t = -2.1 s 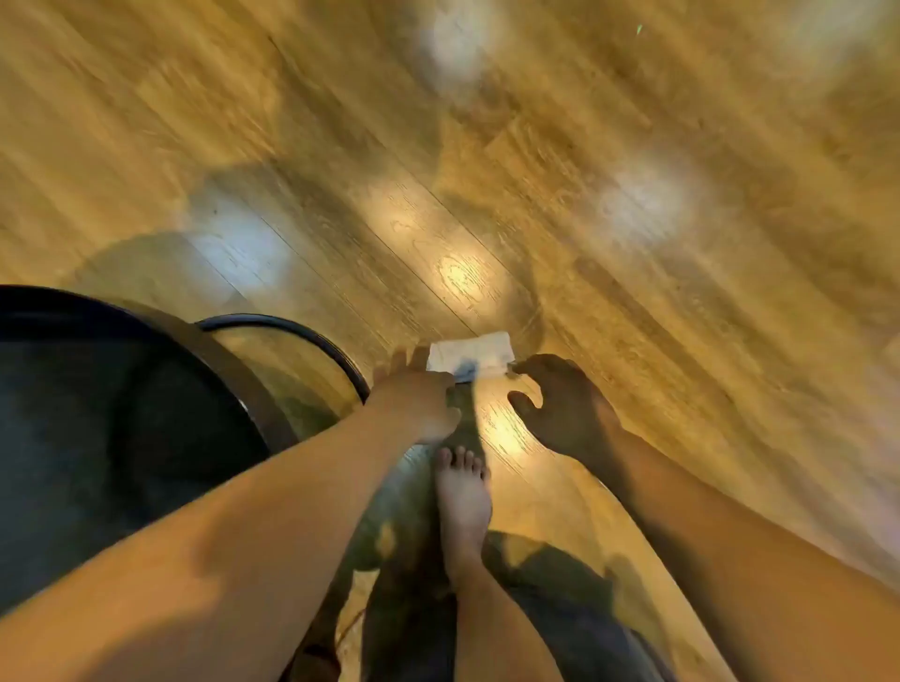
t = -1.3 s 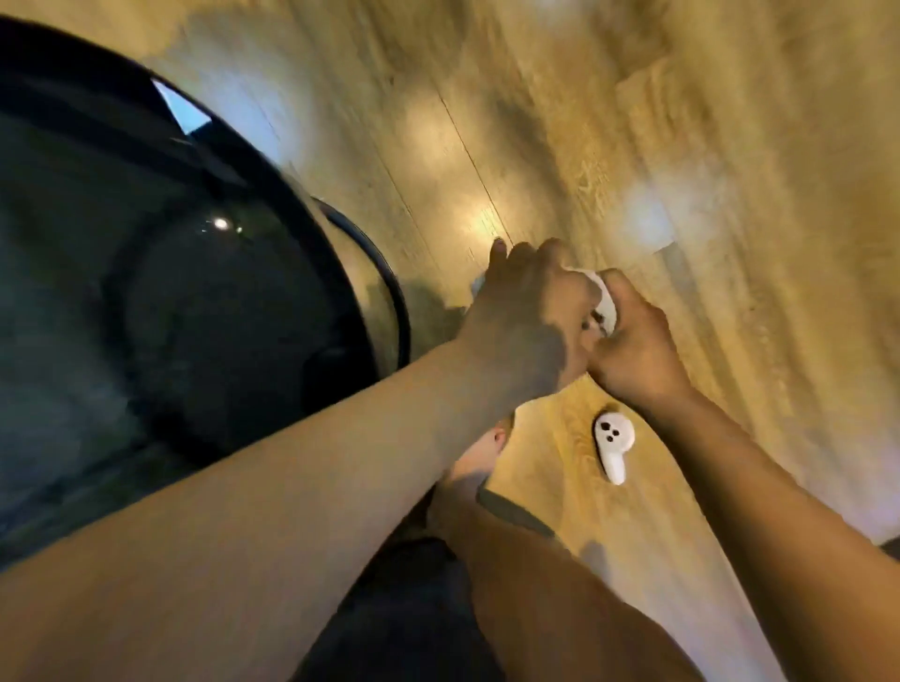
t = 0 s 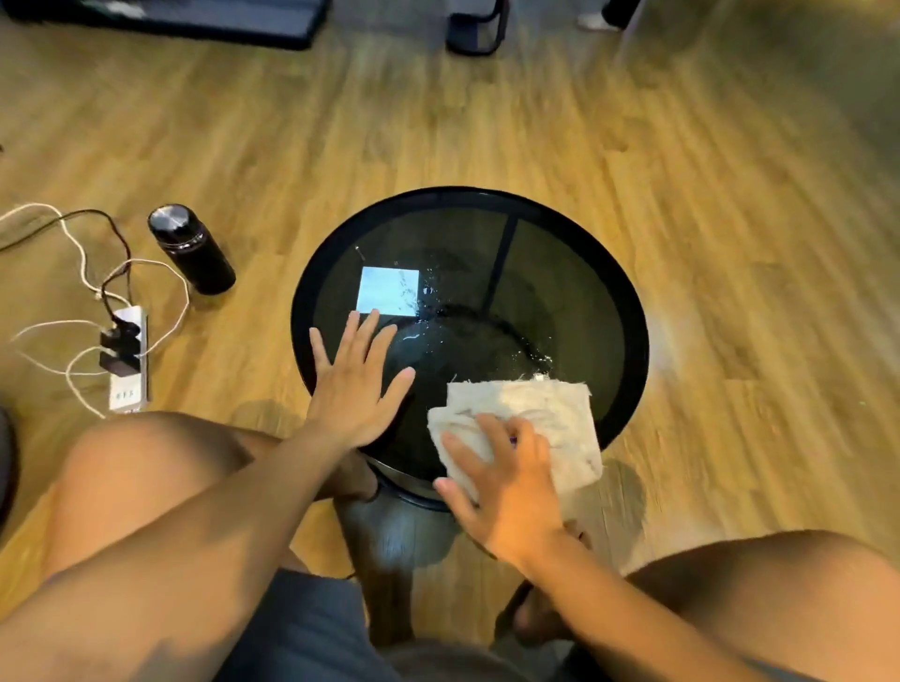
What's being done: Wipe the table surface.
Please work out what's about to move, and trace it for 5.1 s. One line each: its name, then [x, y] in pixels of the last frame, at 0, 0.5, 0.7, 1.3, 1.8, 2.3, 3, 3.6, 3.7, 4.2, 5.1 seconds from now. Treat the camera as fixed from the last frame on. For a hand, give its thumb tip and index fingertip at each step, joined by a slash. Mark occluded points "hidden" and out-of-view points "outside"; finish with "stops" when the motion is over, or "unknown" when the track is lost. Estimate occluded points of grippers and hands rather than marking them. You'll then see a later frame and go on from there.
light grey rag: [517, 429] [620, 327] [546, 374] [608, 327] [446, 378] [426, 380] [534, 336] [631, 346] [611, 338] [476, 369] [572, 293]
left hand: [408, 363]/[387, 326] [396, 357]/[373, 321] [396, 355]/[376, 319] [374, 343]/[358, 313] [379, 349]/[366, 315] [380, 348]/[363, 314] [375, 343]/[357, 315] [371, 342]/[353, 314] [371, 341]/[353, 313] [356, 321]/[346, 298] [347, 323]/[335, 300]
right hand: [447, 477]/[452, 440] [617, 344]/[616, 324] [514, 385]/[511, 370] [607, 349]/[604, 331] [476, 409]/[463, 393] [414, 419]/[411, 413] [508, 367]/[506, 359] [615, 358]/[611, 343] [600, 359]/[597, 343] [499, 382]/[487, 372] [568, 309]/[561, 298]

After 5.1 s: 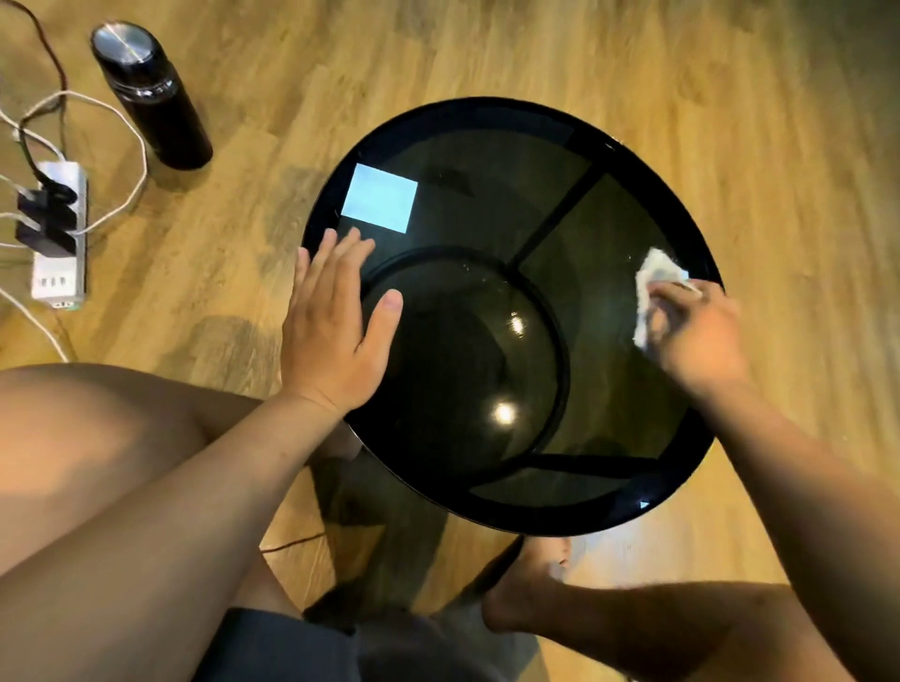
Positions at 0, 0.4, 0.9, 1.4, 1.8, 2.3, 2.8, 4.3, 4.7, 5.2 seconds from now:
light grey rag: [657, 291] [407, 283] [704, 307] [432, 269] [626, 229] [558, 216] [345, 182] [563, 128] [339, 212] [413, 132]
left hand: [385, 287]/[368, 244] [374, 284]/[356, 239] [394, 289]/[360, 232] [391, 288]/[349, 227] [403, 289]/[337, 220] [393, 296]/[342, 223] [391, 293]/[336, 224] [402, 296]/[360, 239] [394, 290]/[355, 231] [387, 280]/[341, 224]
right hand: [654, 316]/[644, 297] [414, 335]/[407, 320] [695, 297]/[689, 287] [447, 294]/[431, 285] [615, 259]/[611, 246] [587, 242]/[576, 229] [350, 222]/[339, 218] [543, 127]/[531, 125] [367, 231]/[342, 212] [416, 156]/[402, 149]

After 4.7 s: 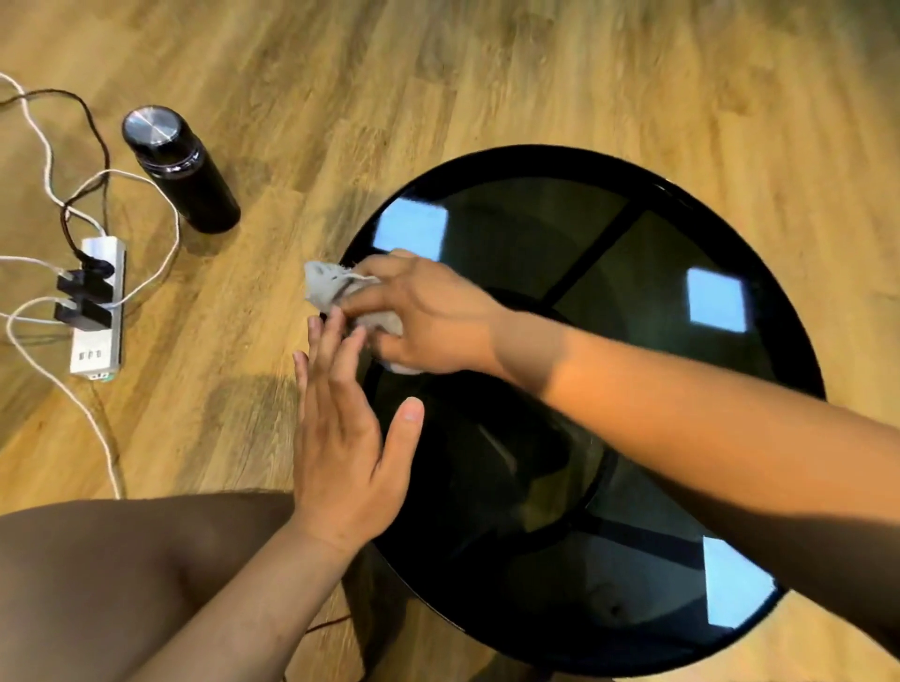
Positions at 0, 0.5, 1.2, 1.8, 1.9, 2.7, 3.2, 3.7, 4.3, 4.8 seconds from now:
light grey rag: [349, 297] [427, 200] [510, 388] [422, 517] [429, 521] [422, 573] [792, 406] [472, 526] [364, 367] [752, 368]
left hand: [408, 391]/[362, 325] [399, 380]/[348, 316] [427, 399]/[393, 329] [419, 397]/[390, 329] [414, 395]/[387, 330] [404, 389]/[390, 330] [408, 389]/[389, 328] [419, 396]/[390, 325] [380, 387]/[339, 308] [408, 367]/[371, 293]
right hand: [379, 316]/[352, 295] [431, 226]/[416, 218] [541, 388]/[523, 372] [419, 580]/[404, 529] [439, 604]/[419, 547] [413, 659]/[411, 632] [794, 406]/[819, 367] [473, 549]/[462, 493] [370, 422]/[365, 391] [728, 334]/[727, 319]

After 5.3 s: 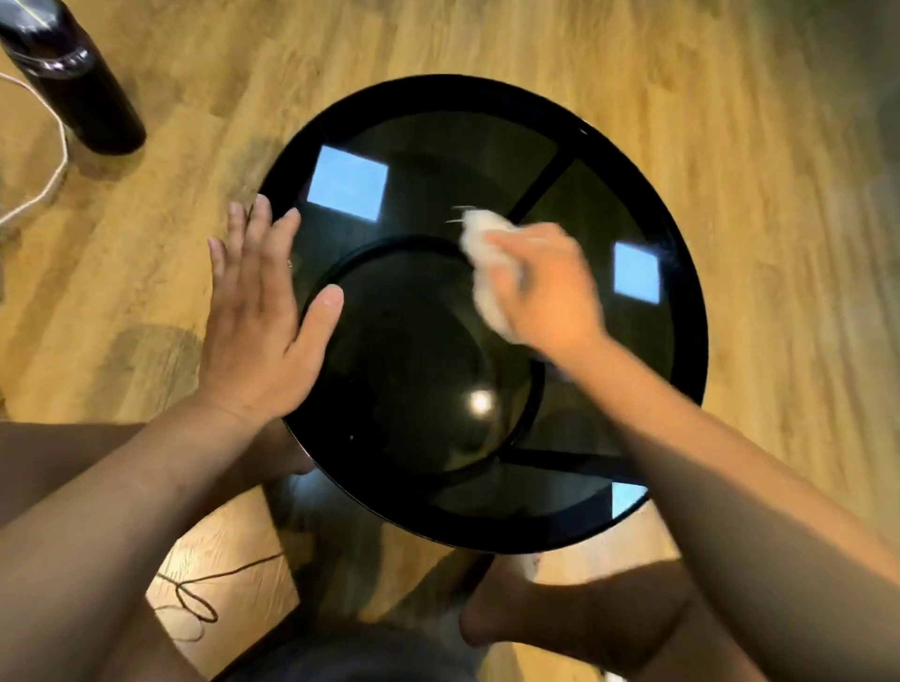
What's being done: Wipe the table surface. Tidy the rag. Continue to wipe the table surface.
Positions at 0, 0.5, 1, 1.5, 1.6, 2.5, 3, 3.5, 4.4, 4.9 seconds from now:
light grey rag: [488, 260] [535, 139] [337, 419] [664, 400] [638, 390] [606, 562] [570, 527] [569, 532] [466, 440] [374, 311]
left hand: [329, 286]/[290, 212] [321, 277]/[254, 204] [301, 287]/[254, 212] [385, 387]/[355, 316] [384, 385]/[348, 315] [605, 569]/[579, 519] [531, 486]/[533, 484] [491, 510]/[538, 476] [389, 459]/[391, 392] [319, 388]/[270, 247]
right hand: [500, 272]/[495, 257] [503, 97]/[497, 114] [317, 435]/[310, 413] [659, 397]/[662, 362] [630, 417]/[631, 381] [652, 626]/[637, 485] [613, 534]/[620, 465] [650, 521]/[645, 492] [542, 493]/[530, 432] [427, 296]/[414, 260]

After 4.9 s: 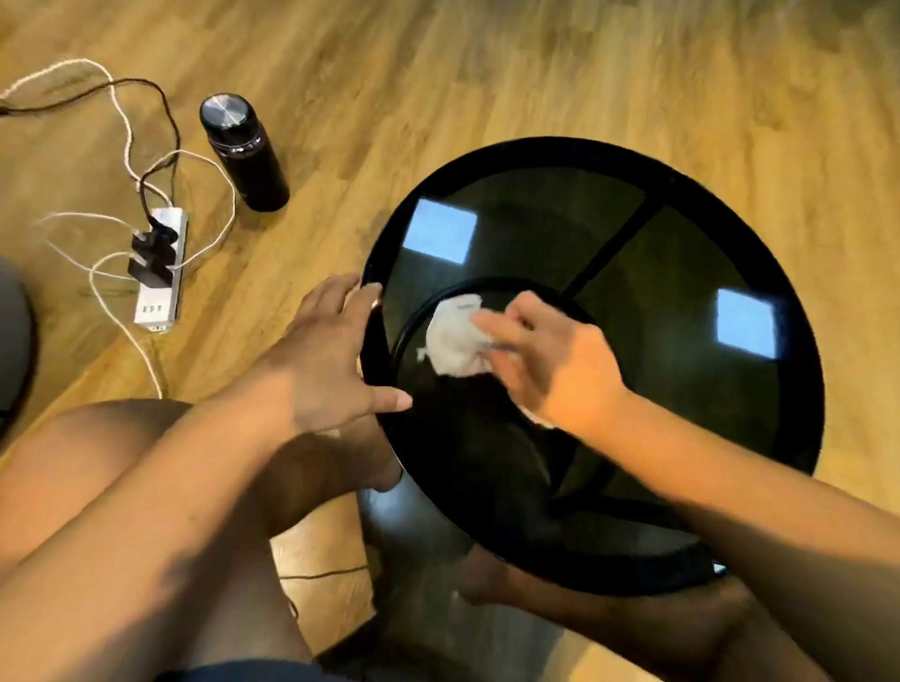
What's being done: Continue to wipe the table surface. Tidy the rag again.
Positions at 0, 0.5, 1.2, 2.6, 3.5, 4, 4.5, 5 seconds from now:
light grey rag: [464, 339] [399, 283] [517, 404] [472, 335] [506, 247] [434, 196] [781, 271] [585, 552]
left hand: [414, 402]/[385, 282] [384, 257]/[365, 231] [416, 302]/[381, 255] [398, 295]/[376, 258] [398, 295]/[366, 255] [400, 298]/[364, 258] [400, 299]/[365, 260] [401, 298]/[367, 267]
right hand: [513, 327]/[502, 295] [399, 328]/[395, 302] [501, 461]/[513, 415] [452, 386]/[462, 346] [529, 269]/[535, 248] [440, 223]/[453, 207] [770, 252]/[796, 262] [559, 527]/[579, 543]

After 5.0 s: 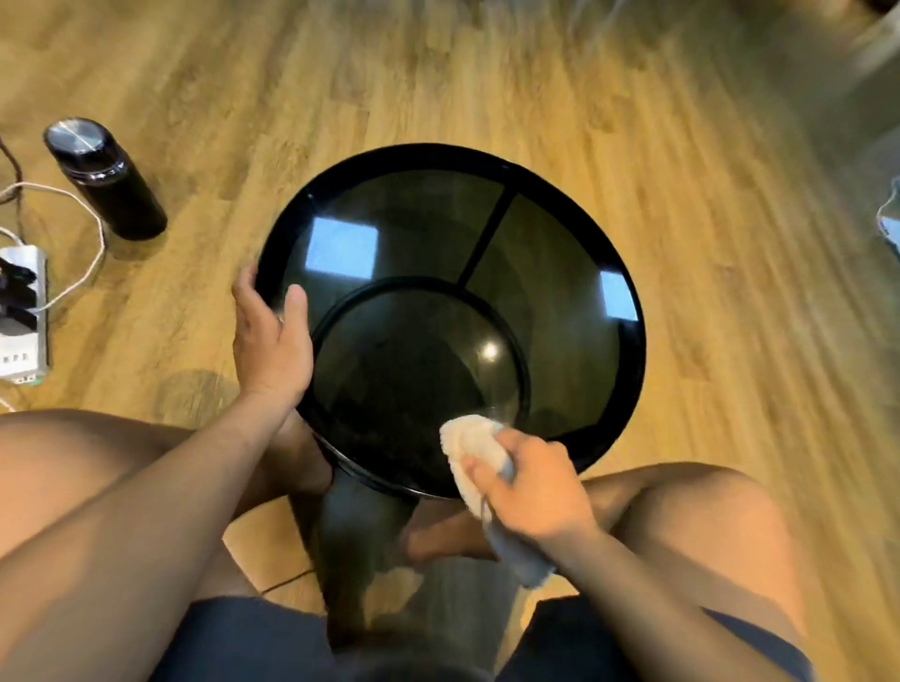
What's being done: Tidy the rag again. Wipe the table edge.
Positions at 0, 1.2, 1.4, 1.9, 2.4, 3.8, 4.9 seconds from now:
light grey rag: [482, 471] [476, 269] [413, 66] [240, 280] [308, 160] [475, 137] [500, 149]
left hand: [292, 289]/[256, 266] [364, 251]/[366, 238] [285, 225]/[272, 223] [181, 342]/[207, 328] [257, 321]/[247, 303] [353, 167]/[326, 155] [376, 187]/[335, 167]
right hand: [459, 456]/[478, 467] [499, 208]/[473, 206] [404, 90]/[386, 89] [243, 343]/[270, 343] [293, 176]/[342, 180] [478, 159]/[514, 190] [488, 145]/[508, 174]

